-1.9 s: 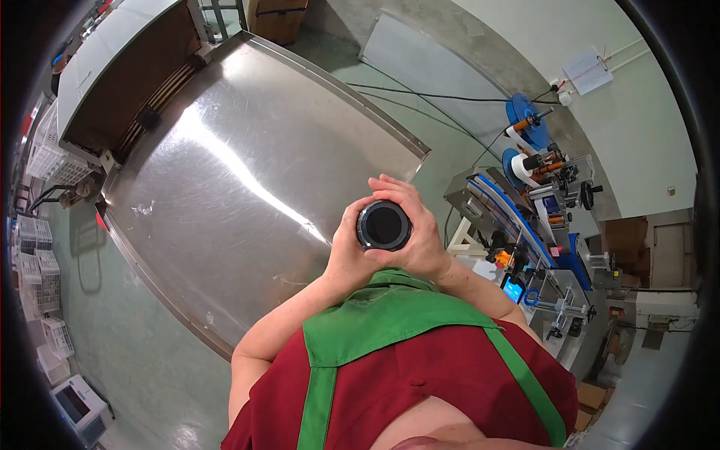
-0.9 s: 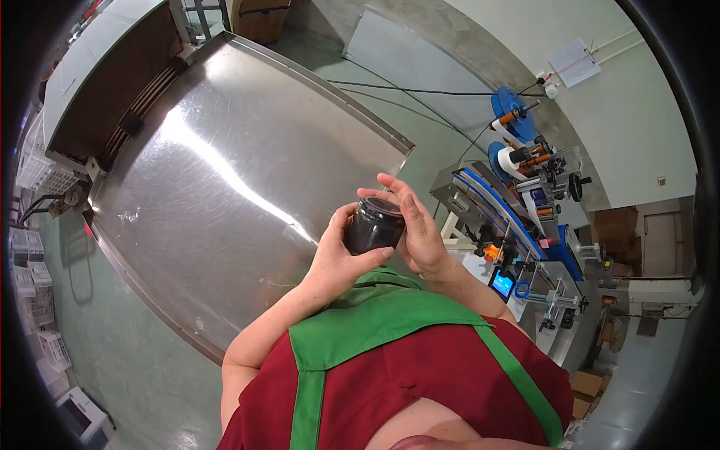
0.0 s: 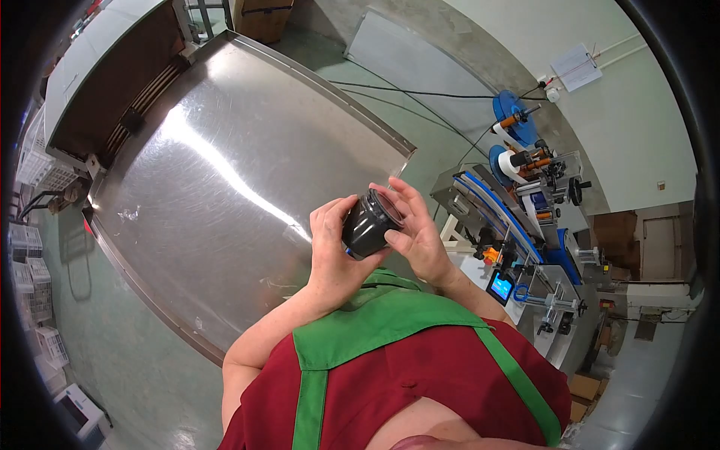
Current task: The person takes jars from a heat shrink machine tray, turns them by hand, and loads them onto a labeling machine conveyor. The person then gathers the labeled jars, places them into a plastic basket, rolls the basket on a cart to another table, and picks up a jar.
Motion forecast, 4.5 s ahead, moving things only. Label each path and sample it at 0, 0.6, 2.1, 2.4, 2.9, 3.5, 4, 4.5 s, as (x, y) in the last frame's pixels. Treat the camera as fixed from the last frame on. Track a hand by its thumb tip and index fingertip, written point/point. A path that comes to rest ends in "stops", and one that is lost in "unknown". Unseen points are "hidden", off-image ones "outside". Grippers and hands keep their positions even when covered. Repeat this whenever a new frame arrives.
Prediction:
black lidded jar: (370, 224) (441, 185) hidden hidden hidden hidden hidden hidden
black lidded jar: (132, 120) (132, 120) (131, 120) (135, 124) (266, 151) (467, 214) (506, 213) (510, 221)
left hand: (378, 247)/(354, 197) (396, 243)/(389, 181) (137, 129)/(121, 110) (142, 131)/(128, 120) (289, 184)/(268, 137) (459, 237)/(442, 188) (485, 249)/(488, 195) (485, 211)/(502, 222)
right hand: (387, 238)/(392, 177) (461, 185)/(463, 177) (412, 213)/(420, 194) (399, 203)/(404, 182) (291, 193)/(291, 107) (449, 242)/(454, 191) (507, 254)/(518, 178) (515, 230)/(504, 200)

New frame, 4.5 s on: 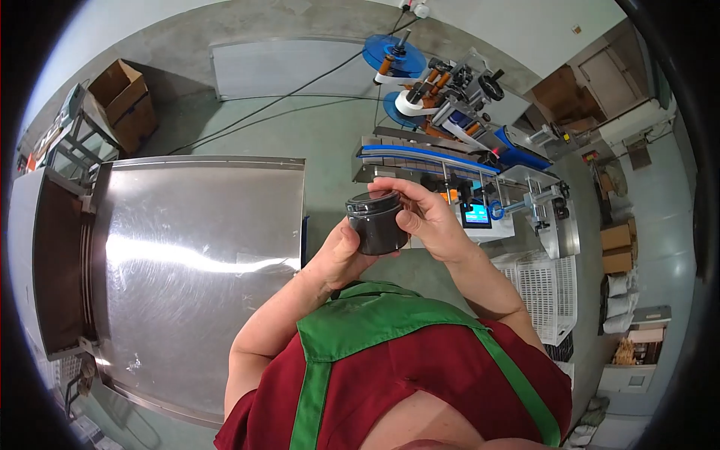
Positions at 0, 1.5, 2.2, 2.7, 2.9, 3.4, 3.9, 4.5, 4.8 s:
black lidded jar: (377, 222) (439, 141) hidden hidden hidden hidden hidden hidden hidden
black lidded jar: hidden (564, 215) (564, 215) (564, 215) (564, 215) (564, 214) (584, 229) (600, 231) (600, 228)
black lidded jar: hidden (560, 203) (560, 203) (560, 203) (560, 203) (560, 203) (561, 205) (590, 223) (594, 221)
left hand: (341, 232)/(394, 202) (423, 148)/(401, 135) (565, 219)/(573, 206) (580, 227)/(583, 225) (581, 227)/(583, 225) (561, 215)/(563, 204) (564, 212)/(566, 200) (598, 222)/(592, 216) (600, 218)/(598, 218)
right hand: (399, 216)/(378, 184) (511, 248)/(508, 245) (557, 293)/(554, 291) (573, 274)/(572, 273) (581, 258)/(581, 256) (564, 220)/(570, 212) (592, 230)/(585, 226) (608, 231)/(603, 224) (608, 226)/(602, 219)

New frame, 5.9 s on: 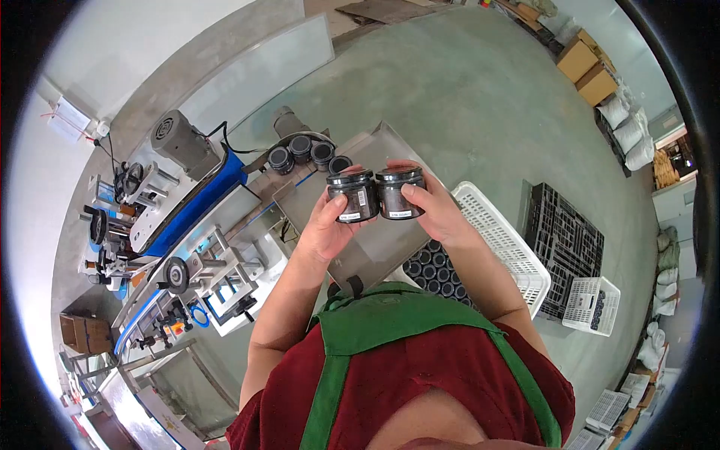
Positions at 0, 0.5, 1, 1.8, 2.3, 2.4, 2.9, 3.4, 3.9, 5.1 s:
black lidded jar: (401, 192) (458, 201) (459, 257) hidden hidden hidden hidden hidden hidden hidden
black lidded jar: (353, 196) (406, 198) (403, 241) (423, 254) (452, 225) (446, 224) hidden hidden hidden hidden
black lidded jar: (340, 166) (340, 166) (340, 166) (340, 166) (340, 166) (340, 166) (340, 166) (353, 184) (408, 208) (417, 206)
black lidded jar: (322, 154) (322, 154) (322, 154) (322, 154) (322, 154) (322, 154) (322, 154) (335, 169) (346, 203) (368, 212)
left hand: (341, 196)/(359, 169) (398, 186)/(416, 187) (402, 227)/(412, 233) (437, 256)/(423, 237) (425, 264)/(423, 246) (397, 258)/(396, 241) (336, 187)/(321, 160) (336, 181)/(342, 157) (357, 204)/(343, 184) (358, 214)/(378, 184)
right hand: (402, 188)/(390, 165) (462, 200)/(456, 177) (451, 257)/(465, 257) (456, 242)/(440, 244) (448, 228)/(464, 221) (437, 227)/(452, 218) (479, 211)/(490, 208) (348, 197)/(359, 165) (425, 195)/(407, 186) (438, 186)/(409, 191)

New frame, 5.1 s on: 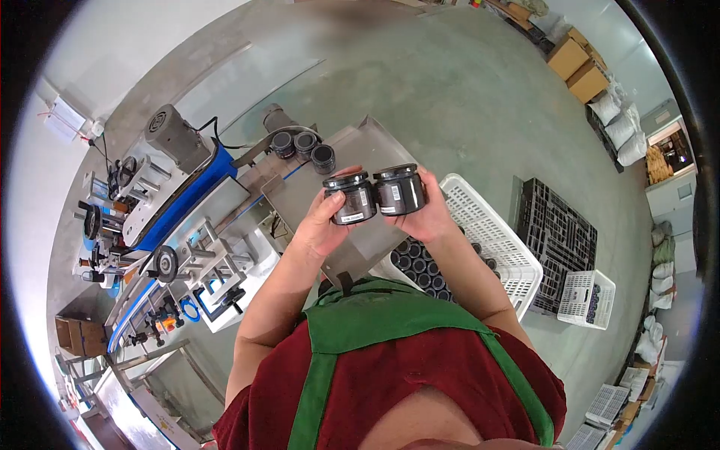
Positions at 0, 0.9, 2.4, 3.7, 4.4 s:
black lidded jar: (306, 144) (306, 144) (306, 144) (319, 159) (360, 184)
black lidded jar: (399, 190) (481, 209) hidden hidden hidden
black lidded jar: (351, 197) (401, 209) (454, 224) hidden hidden
black lidded jar: (323, 159) (323, 159) (323, 159) (350, 181) (415, 187)
left hand: (337, 191)/(358, 167) (388, 195)/(403, 200) (426, 239)/(422, 218) (322, 178)/(319, 153) (337, 182)/(361, 167)
right hand: (418, 168)/(389, 173) (494, 201)/(483, 199) (447, 220)/(459, 223) (342, 186)/(353, 169) (432, 178)/(403, 169)

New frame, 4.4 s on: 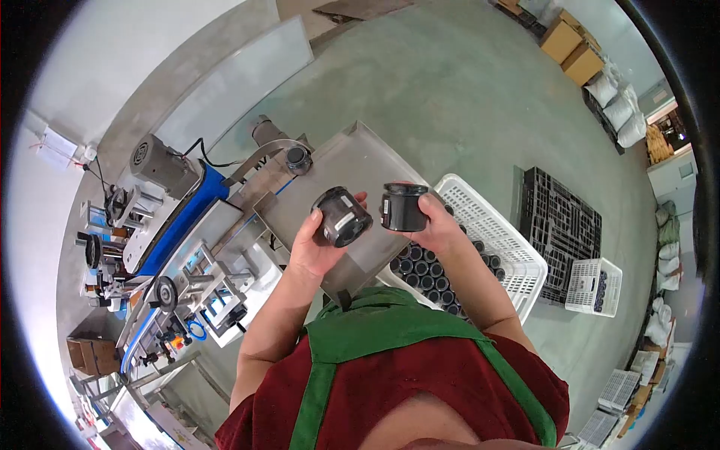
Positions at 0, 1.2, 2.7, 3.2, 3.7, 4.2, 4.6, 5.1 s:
black lidded jar: (342, 216) (357, 216) (397, 257) (446, 251) hidden hidden hidden hidden
black lidded jar: (298, 160) (298, 160) (298, 160) (298, 160) (298, 160) (321, 177) (386, 207) (420, 200)
black lidded jar: (404, 207) (404, 208) (440, 241) hidden hidden hidden hidden hidden
left hand: (320, 212)/(346, 189) (346, 200)/(353, 182) (402, 248)/(400, 246) (424, 262)/(420, 232) (309, 177)/(280, 163) (325, 177)/(311, 170) (369, 216)/(363, 165) (402, 196)/(402, 158)
right hand: (422, 196)/(392, 186) (424, 195)/(391, 192) (432, 240)/(434, 239) (442, 247)/(450, 245) (422, 237)/(431, 240) (444, 234)/(446, 222) (381, 241)/(397, 187) (394, 235)/(436, 185)

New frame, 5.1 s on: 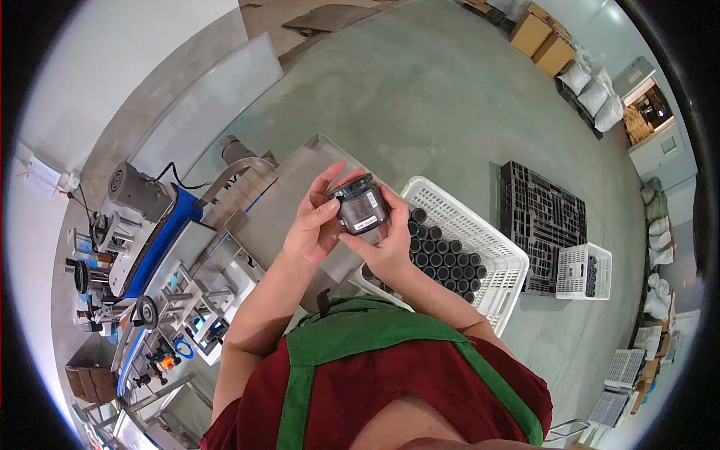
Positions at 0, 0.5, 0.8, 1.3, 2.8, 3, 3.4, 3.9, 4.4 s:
black lidded jar: (361, 204) (367, 207) (368, 206) (379, 208) hidden hidden hidden hidden hidden
left hand: (338, 202)/(343, 165) (346, 204)/(351, 164) (350, 210)/(360, 184) (385, 237)/(377, 183) (304, 350)/(291, 338) (271, 394)/(257, 384) outside outside outside
right hand: (342, 241)/(380, 187) (346, 241)/(386, 192) (356, 239)/(387, 189) (368, 243)/(396, 188) (399, 268)/(399, 259) (416, 230)/(416, 231) unknown

